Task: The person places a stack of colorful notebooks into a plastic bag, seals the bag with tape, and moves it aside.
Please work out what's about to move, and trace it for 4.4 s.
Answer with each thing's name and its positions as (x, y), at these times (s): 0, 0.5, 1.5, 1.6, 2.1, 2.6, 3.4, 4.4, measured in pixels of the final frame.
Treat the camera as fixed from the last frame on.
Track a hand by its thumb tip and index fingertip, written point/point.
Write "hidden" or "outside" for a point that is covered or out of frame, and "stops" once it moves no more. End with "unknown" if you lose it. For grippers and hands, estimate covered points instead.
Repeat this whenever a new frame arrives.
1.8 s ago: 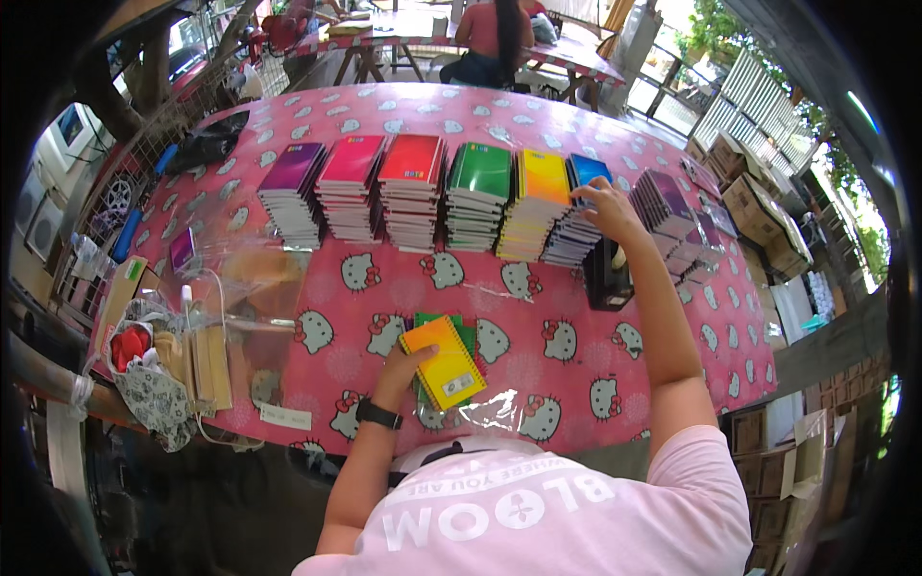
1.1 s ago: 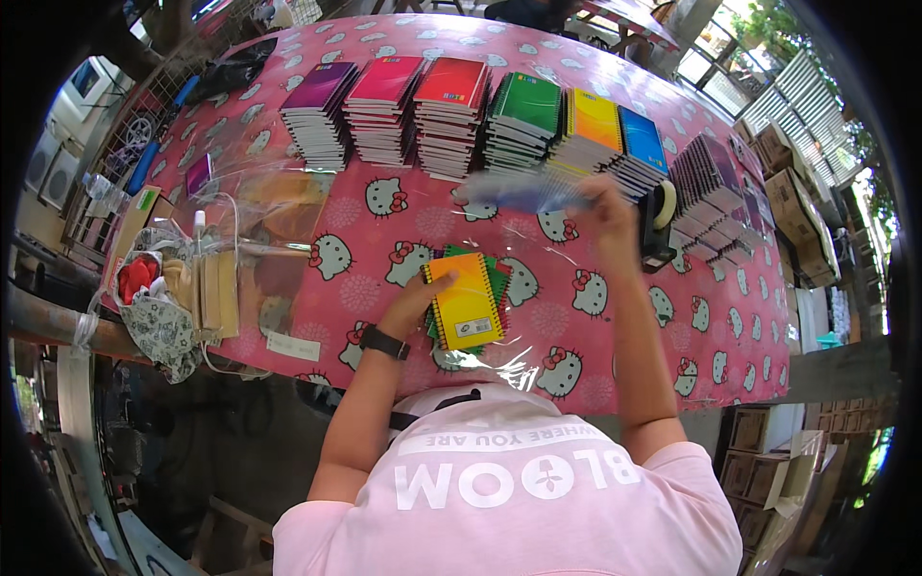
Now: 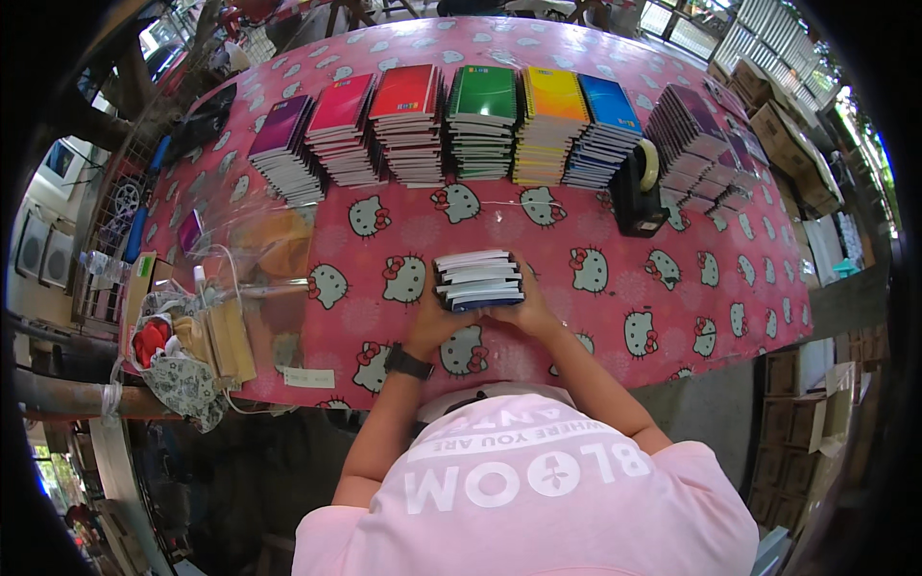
blue spiral notebook: (483, 301) (482, 313) (474, 267) (484, 271) stops
clear plastic bag: (497, 295) (497, 295) (502, 298) (515, 299) (491, 277) (486, 279) (474, 278) (488, 273)
left hand: (484, 318)/(456, 258) (480, 323)/(456, 272) (466, 255)/(458, 266) (481, 263)/(451, 271) (458, 263)/(435, 255) (487, 279)/(456, 248) (447, 265)/(439, 249) (461, 267)/(448, 247)
right hand: (483, 314)/(497, 252) (483, 323)/(490, 264) (553, 269)/(561, 258) (558, 265)/(569, 257) (506, 285)/(507, 267) (503, 267)/(498, 244) (501, 269)/(499, 241) (497, 275)/(497, 236)

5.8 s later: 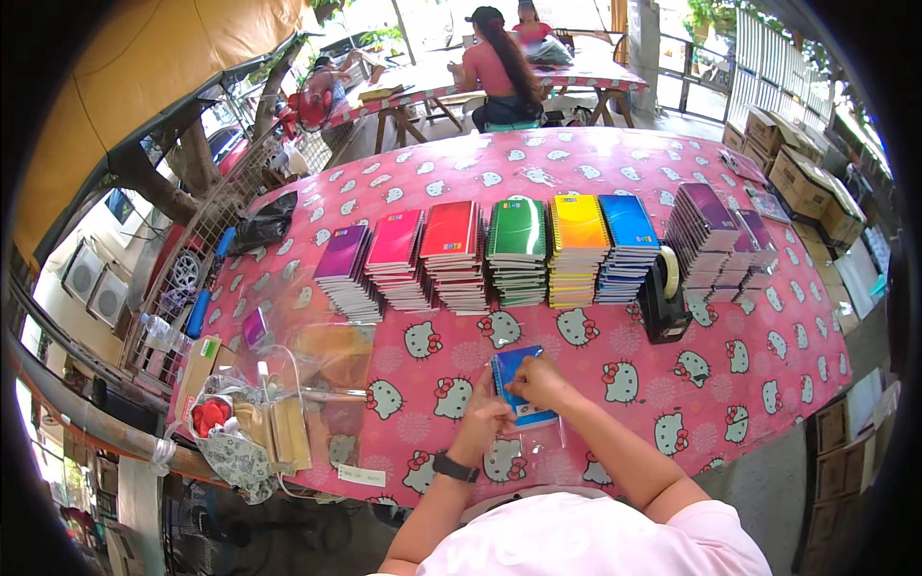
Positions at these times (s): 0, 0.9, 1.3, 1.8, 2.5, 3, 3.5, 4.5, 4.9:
stack of colorful spiral notebooks: (524, 386) (523, 388) (526, 387) (526, 395) (522, 381) (527, 386) (527, 387) (520, 392) (514, 362)
clear plastic bag: (527, 396) (524, 394) (528, 393) (526, 399) (521, 387) (527, 390) (526, 392) (523, 396) (514, 358)
left hand: (503, 407)/(490, 373) (485, 397)/(487, 383) (504, 402)/(494, 372) (512, 410)/(502, 375) (532, 401)/(526, 361) (531, 397)/(526, 356) (531, 399)/(525, 357) (492, 420)/(480, 371) (527, 394)/(479, 333)
right hand: (504, 391)/(521, 393) (514, 382)/(521, 384) (530, 400)/(515, 390) (521, 427)/(516, 368) (525, 439)/(512, 419) (693, 300)/(697, 303) (694, 324)/(689, 338) (572, 404)/(560, 367) (530, 393)/(539, 334)

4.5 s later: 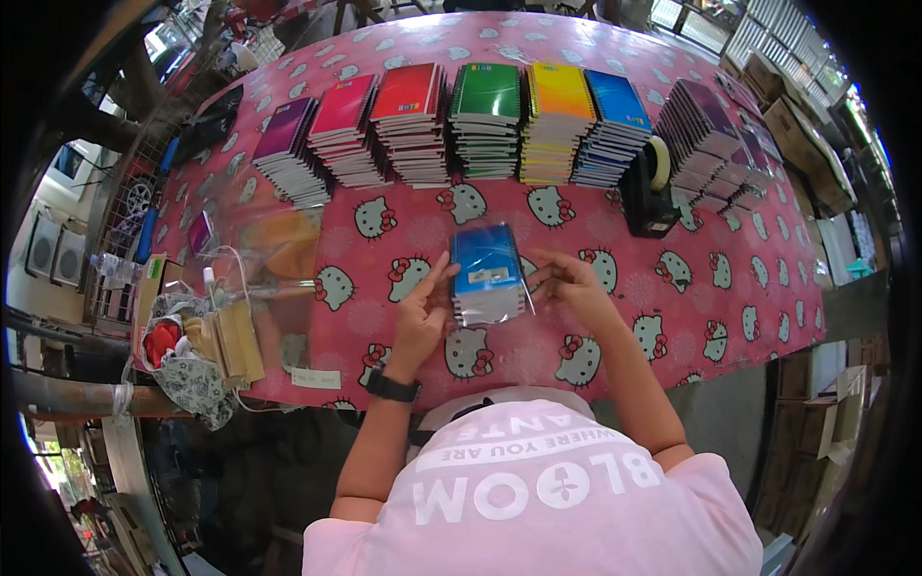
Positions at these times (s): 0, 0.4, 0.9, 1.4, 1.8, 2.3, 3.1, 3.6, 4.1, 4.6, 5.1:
stack of colorful spiral notebooks: (486, 274) (479, 238) (481, 274) (478, 278) (479, 277) (482, 275) (477, 271) (487, 273) (482, 274) stops
clear plastic bag: (488, 278) (478, 233) (481, 270) (478, 273) (479, 272) (482, 272) (478, 268) (487, 270) (481, 269) (484, 280) (482, 281)
left hand: (454, 306)/(439, 249) (494, 276)/(437, 204) (485, 314)/(429, 249) (461, 336)/(469, 282) (458, 328)/(487, 280) (458, 325)/(490, 277) (456, 335)/(491, 274) (464, 267)/(448, 226) (473, 260)/(475, 247) (484, 302)/(486, 270) (468, 264)/(439, 217)
right hand: (544, 291)/(531, 247) (497, 275)/(508, 208) (514, 294)/(520, 232) (528, 320)/(484, 293) (567, 257)/(556, 221) (672, 204)/(671, 211) (497, 267)/(519, 241) (512, 253)/(514, 229) (493, 259)/(482, 244) (505, 303)/(493, 266) (485, 274)/(498, 263)

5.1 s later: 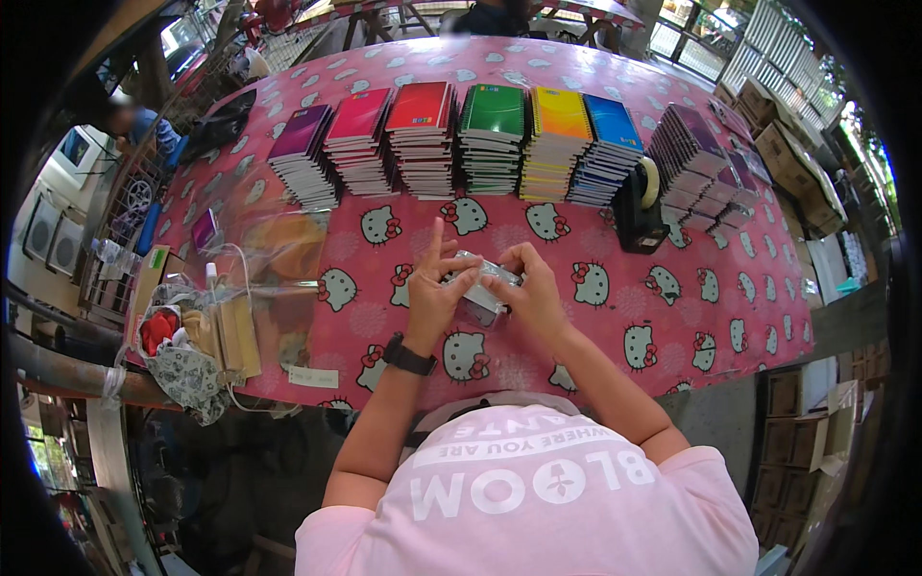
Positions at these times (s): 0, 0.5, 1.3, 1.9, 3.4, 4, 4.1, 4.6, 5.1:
stack of colorful spiral notebooks: (484, 287) (475, 291) (486, 287) (496, 287) (490, 314) (491, 295) stops
clear plastic bag: (484, 287) (478, 291) (489, 287) (499, 287) (491, 309) (493, 282) (497, 277) (485, 293) (487, 291)
left hand: (471, 271)/(446, 225) (496, 336)/(485, 286) (505, 339)/(500, 283) (502, 344)/(490, 270) (498, 349)/(463, 287) (489, 263)/(479, 241) (491, 301)/(484, 281) (433, 318)/(435, 300) (464, 350)/(464, 305)
right hand: (487, 281)/(499, 271) (538, 248)/(539, 241) (623, 248)/(617, 253) (487, 271)/(509, 279) (508, 342)/(512, 286) (511, 244)/(513, 237) (526, 236)/(528, 230) (521, 341)/(512, 306) (530, 336)/(510, 305)

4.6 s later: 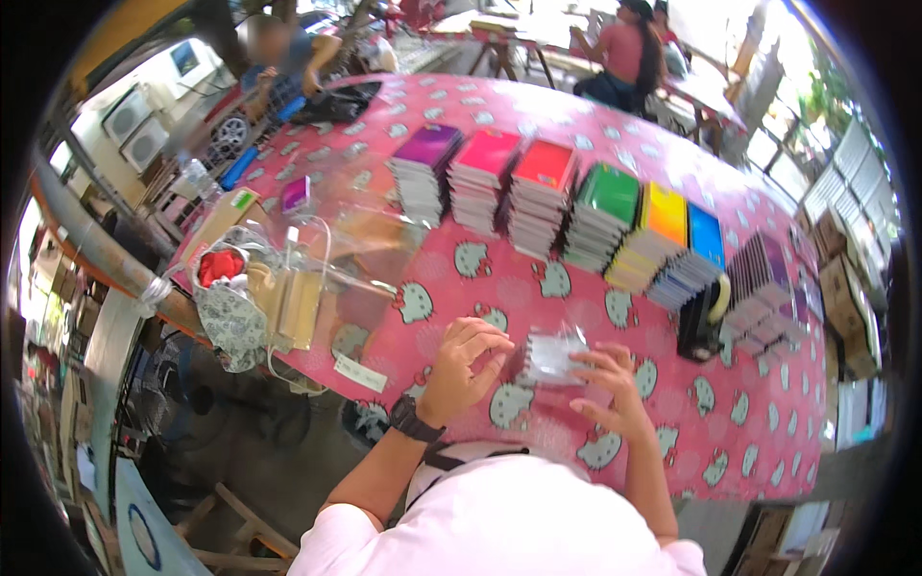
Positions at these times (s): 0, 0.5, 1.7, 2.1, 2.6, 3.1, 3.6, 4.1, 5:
left hand: (505, 364)/(513, 350) (517, 401)/(534, 362) (493, 392)/(530, 368) (513, 393)/(561, 372) (522, 392)/(566, 372) (523, 396)/(561, 373) (520, 400)/(559, 372) (532, 399)/(553, 352) (554, 350)/(552, 338)
right hand: (571, 409)/(573, 376) (579, 407)/(573, 375) (567, 422)/(551, 385) (582, 385)/(560, 363) (711, 328)/(724, 324) (724, 339)/(721, 343) (605, 338)/(607, 350) (586, 360)/(608, 346) (565, 361)/(563, 338)

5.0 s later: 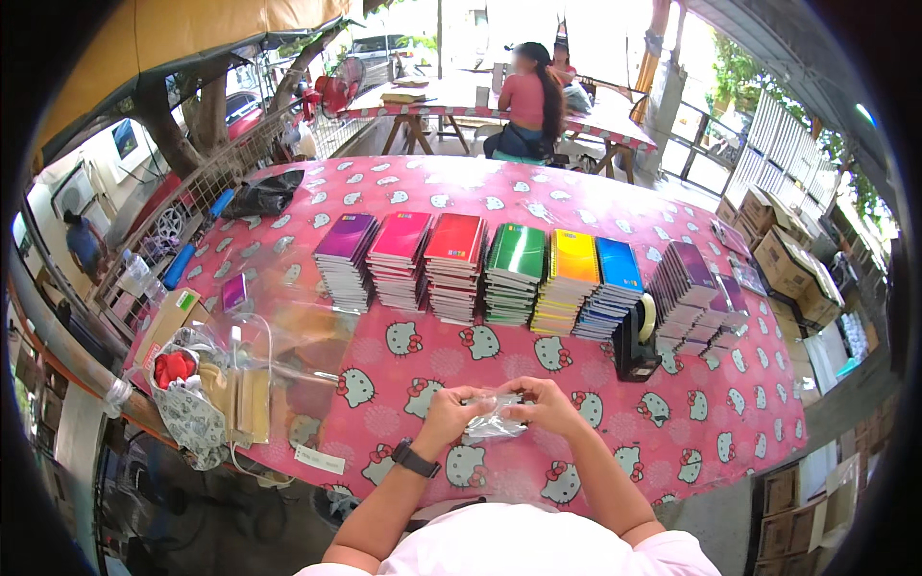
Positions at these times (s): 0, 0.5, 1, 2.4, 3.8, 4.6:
left hand: (493, 407)/(490, 396) (490, 434)/(491, 417) (489, 433)/(489, 420) (501, 462)/(495, 421) (502, 464)/(503, 417) (493, 462)/(507, 415)
right hand: (506, 414)/(501, 394) (501, 450)/(505, 423) (505, 442)/(512, 424) (652, 337)/(654, 333) (551, 379)/(552, 391) (483, 409)/(493, 403)

